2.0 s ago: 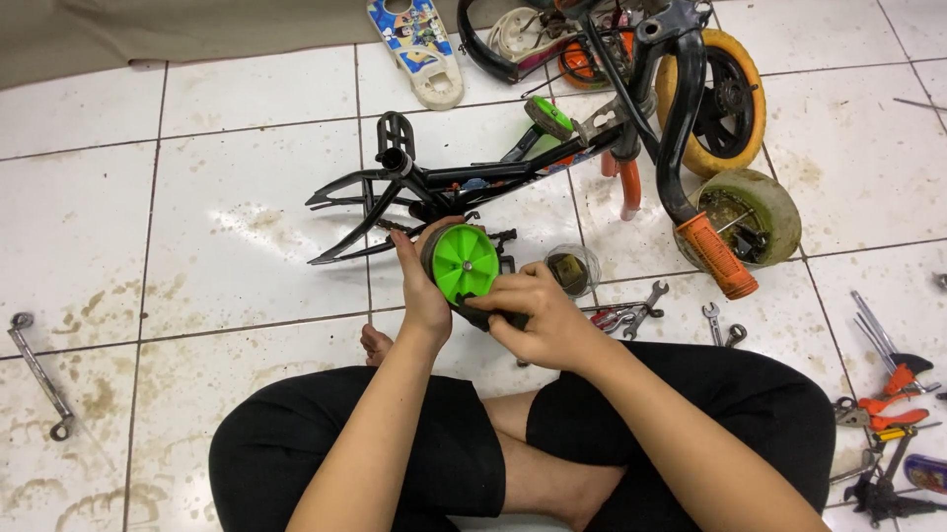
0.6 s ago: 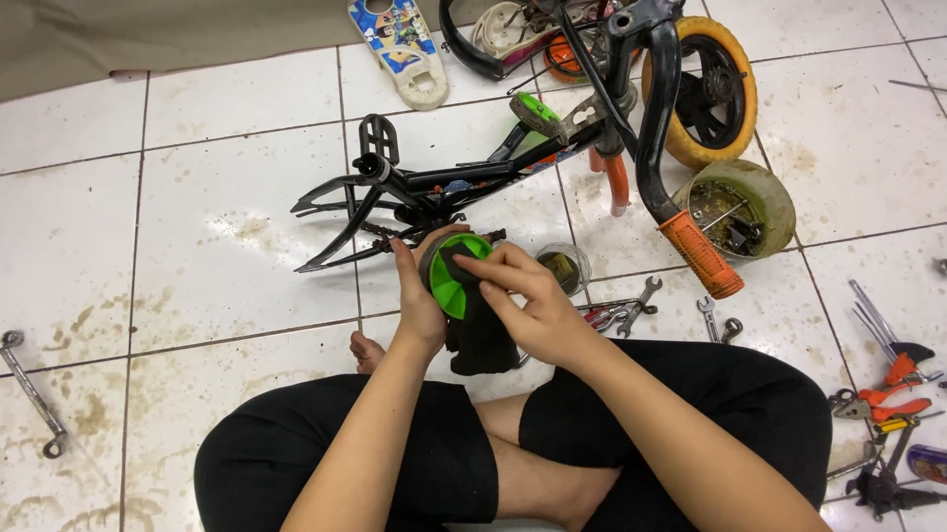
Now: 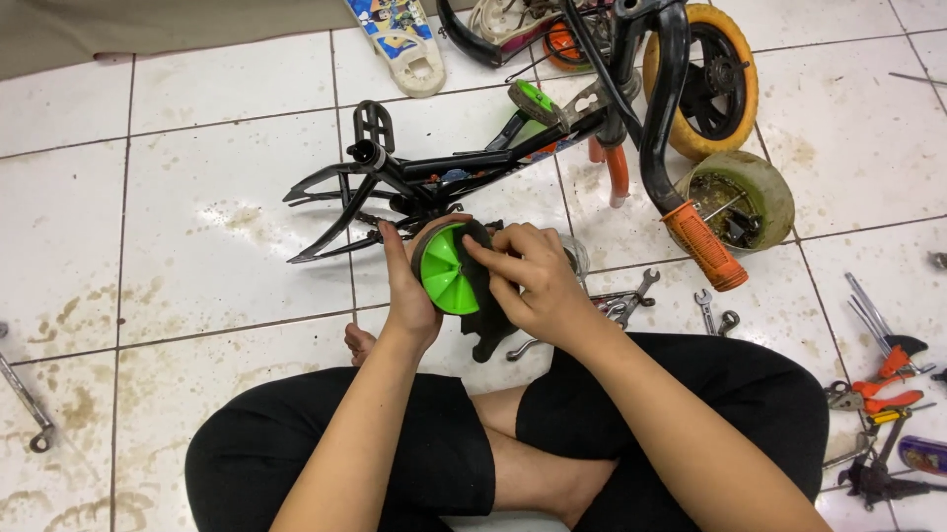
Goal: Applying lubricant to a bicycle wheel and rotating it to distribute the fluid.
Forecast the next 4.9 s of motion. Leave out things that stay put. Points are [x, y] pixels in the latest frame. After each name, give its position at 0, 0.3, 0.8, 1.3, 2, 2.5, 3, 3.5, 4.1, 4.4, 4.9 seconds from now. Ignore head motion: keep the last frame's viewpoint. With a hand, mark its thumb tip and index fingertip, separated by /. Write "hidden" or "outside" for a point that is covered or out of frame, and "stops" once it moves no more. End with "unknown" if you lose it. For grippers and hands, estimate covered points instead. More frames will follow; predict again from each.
green training wheel with black bracket: [453, 267] [448, 264] [437, 253] [431, 254] [428, 255] [429, 255] [431, 259] [439, 259] [446, 261] [454, 264] [460, 254]
black cloth: [487, 307] [482, 305] [460, 307] [458, 314] [472, 319] [466, 317] [465, 320] [458, 311] [460, 327] [474, 322] [468, 327]
left hand: [375, 226]/[466, 214] [368, 221]/[461, 208] [344, 225]/[438, 197] [339, 236]/[426, 201] [338, 235]/[425, 201] [358, 239]/[430, 206] [375, 261]/[434, 204] [363, 251]/[438, 207] [389, 255]/[442, 212] [389, 251]/[456, 215] [431, 237]/[460, 212]
right hand: [493, 268]/[462, 250] [497, 260]/[464, 240] [466, 296]/[436, 277] [463, 308]/[437, 297] [478, 308]/[444, 263] [477, 298]/[444, 258] [461, 290]/[452, 267] [456, 298]/[441, 290] [461, 301]/[452, 301] [477, 277]/[461, 271] [470, 283]/[458, 274]

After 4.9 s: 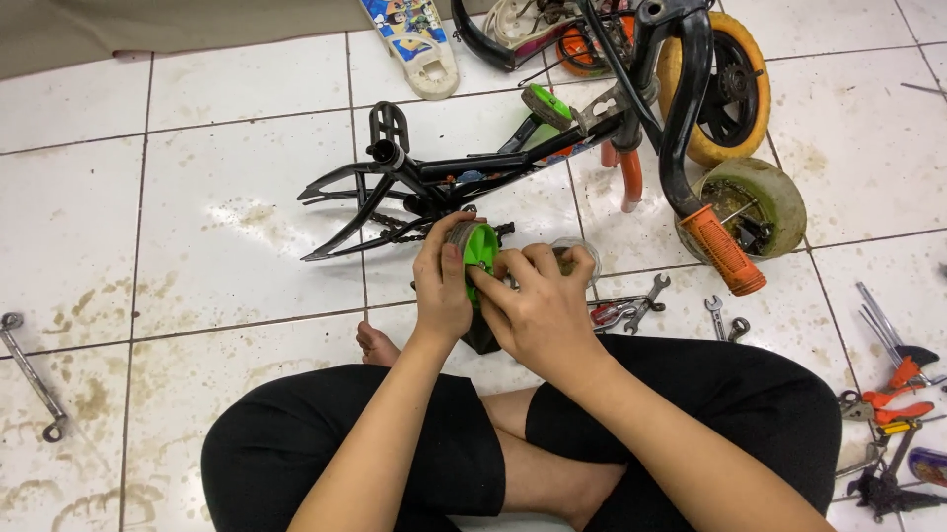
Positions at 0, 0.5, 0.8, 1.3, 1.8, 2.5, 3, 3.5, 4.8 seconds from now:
green training wheel with black bracket: [473, 257] [475, 269] [482, 270] [474, 275] [469, 269] [469, 267] [471, 255] [468, 258] [444, 253]
black cloth: [479, 330] [495, 316] [520, 303] [505, 309] [501, 309] [514, 298] [489, 308] [479, 304] [490, 298]
left hand: [446, 240]/[474, 217] [425, 245]/[485, 221] [418, 237]/[491, 220] [440, 237]/[496, 228] [398, 233]/[479, 218] [409, 245]/[478, 217] [456, 262]/[469, 215] [430, 271]/[469, 219] [376, 240]/[435, 206]
right hand: [483, 286]/[471, 277] [511, 265]/[499, 261] [519, 240]/[516, 228] [494, 281]/[475, 259] [503, 268]/[495, 255] [522, 255]/[520, 242] [492, 296]/[474, 277] [480, 318]/[465, 295] [483, 309]/[461, 294]

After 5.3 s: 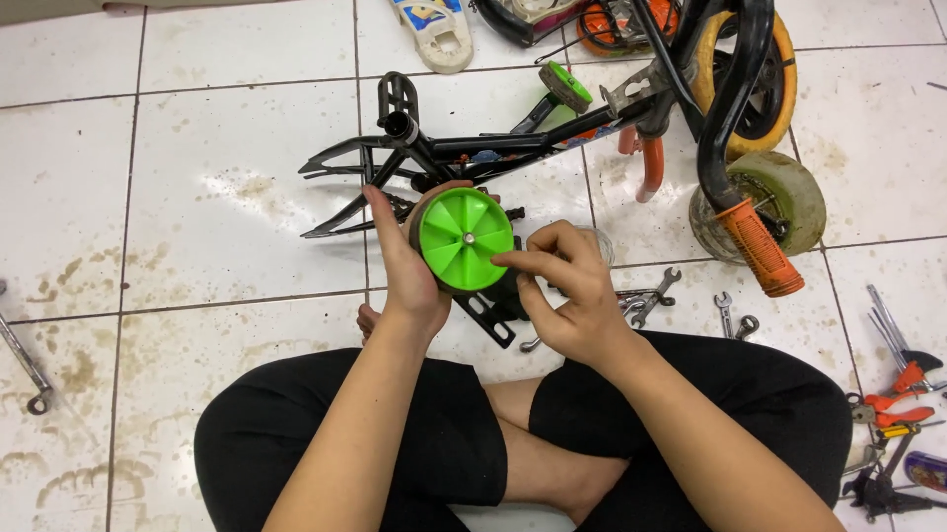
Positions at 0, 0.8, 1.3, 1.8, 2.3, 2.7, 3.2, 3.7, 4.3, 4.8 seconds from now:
green training wheel with black bracket: [465, 239] [483, 267] [479, 269] [462, 243] [445, 230] [480, 247] [485, 261] [425, 224] [412, 197] [397, 198]
black cloth: [507, 297] [472, 308] [514, 306] [505, 300] [470, 314] [500, 284] [547, 260] [494, 327] [530, 256] [556, 253]
left hand: [356, 192]/[466, 177] [456, 186]/[472, 218] [433, 194]/[489, 224] [371, 190]/[470, 184] [378, 187]/[446, 172] [435, 195]/[492, 202] [427, 214]/[494, 207] [320, 189]/[426, 168] [447, 197]/[379, 168] [404, 198]/[399, 164]
right hand: [525, 272]/[494, 261] [500, 294]/[486, 294] [516, 287]/[499, 275] [548, 229]/[536, 250] [502, 325]/[480, 299] [520, 272]/[523, 245] [588, 198]/[571, 223] [472, 310]/[469, 266] [514, 270]/[529, 242] [578, 250]/[573, 247]

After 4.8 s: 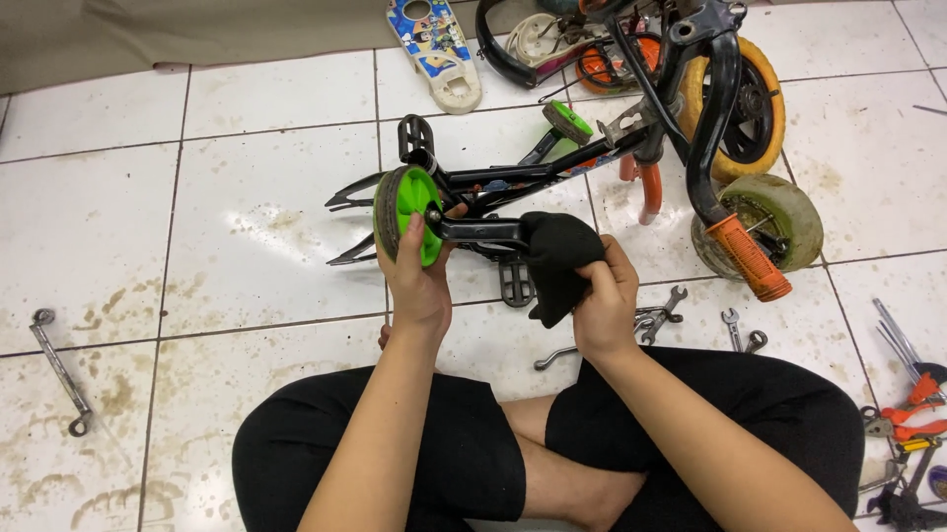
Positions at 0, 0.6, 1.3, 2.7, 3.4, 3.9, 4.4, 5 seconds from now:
green training wheel with black bracket: [410, 216] [406, 216] [454, 199] [446, 211] [433, 211] stops
black cloth: [558, 260] [512, 353] stops
left hand: [416, 215]/[412, 185] [404, 182]/[410, 194] [478, 219]/[421, 204] [433, 228]/[482, 240] [424, 230]/[470, 238] stops
right hand: [580, 261]/[575, 259] [498, 286]/[530, 219] [521, 274]/[498, 268] [581, 283]/[588, 273] [588, 275]/[578, 265] [580, 275]/[576, 268] [572, 271]/[579, 279] [576, 278]/[573, 274]

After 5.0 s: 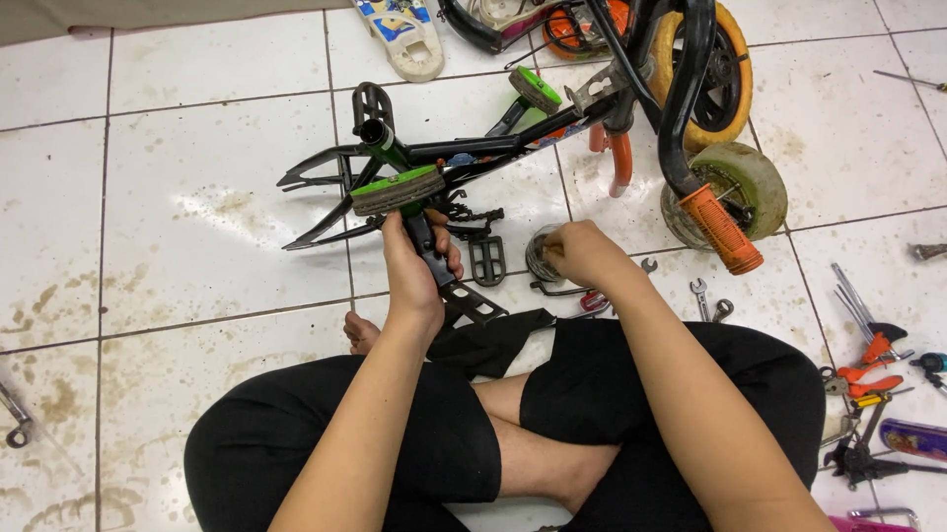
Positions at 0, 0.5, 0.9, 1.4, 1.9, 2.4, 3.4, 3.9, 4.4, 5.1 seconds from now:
green training wheel with black bracket: [398, 191] [387, 192] [377, 198] [375, 198] [376, 198] [375, 197] [449, 195] [479, 203] [490, 198] [489, 193]
small yellow sponge: [552, 247] [547, 241] hidden hidden hidden hidden [504, 224] [473, 246] [478, 231] [500, 218]
left hand: [390, 213]/[438, 219] [384, 213]/[430, 218] [370, 215]/[414, 216] [371, 215]/[414, 217] [371, 215]/[415, 216] [371, 214]/[415, 217] [434, 212]/[475, 238] [425, 212]/[490, 245] [416, 220]/[491, 240] [424, 217]/[490, 239]
right hand: [552, 257]/[549, 253] [556, 249]/[547, 242] [549, 245]/[559, 256] [545, 241]/[556, 257] [551, 235]/[559, 266] [558, 235]/[554, 255] [505, 245]/[516, 206] [487, 250]/[479, 246] [496, 231]/[482, 226] [511, 226]/[503, 221]

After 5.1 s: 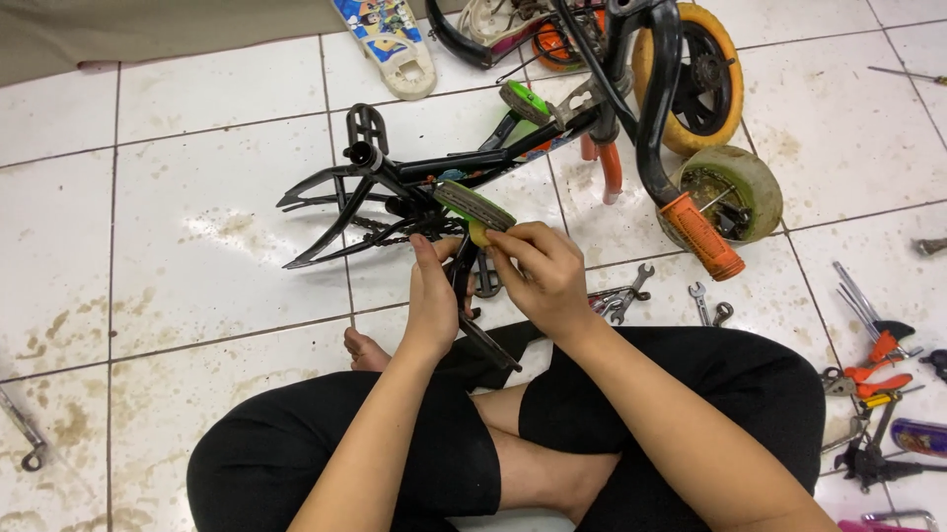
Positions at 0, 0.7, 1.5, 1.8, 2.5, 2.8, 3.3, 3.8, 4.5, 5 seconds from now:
green training wheel with black bracket: [473, 207] [473, 210] [480, 191] [500, 201] [499, 222] [508, 219] [509, 218] [504, 214] [524, 204] [506, 197]
small yellow sponge: [479, 232] [482, 228] [496, 218] [499, 215] [485, 249] [497, 240] [501, 222] [475, 249] [494, 231] [474, 252]
left hand: [409, 233]/[478, 252] [439, 229]/[470, 269] [482, 251]/[484, 230] [496, 260]/[502, 245] [485, 270]/[476, 270] [491, 269]/[489, 269] [486, 273]/[485, 266] [484, 270]/[475, 258] [496, 265]/[473, 261] [480, 270]/[472, 274]
right hand: [495, 238]/[485, 235] [488, 235]/[480, 236] [502, 229]/[501, 217] [509, 217]/[503, 213] [496, 255]/[488, 257] [504, 231]/[500, 229] [505, 230]/[508, 226] [494, 254]/[482, 247] [509, 241]/[495, 232] [500, 262]/[476, 257]

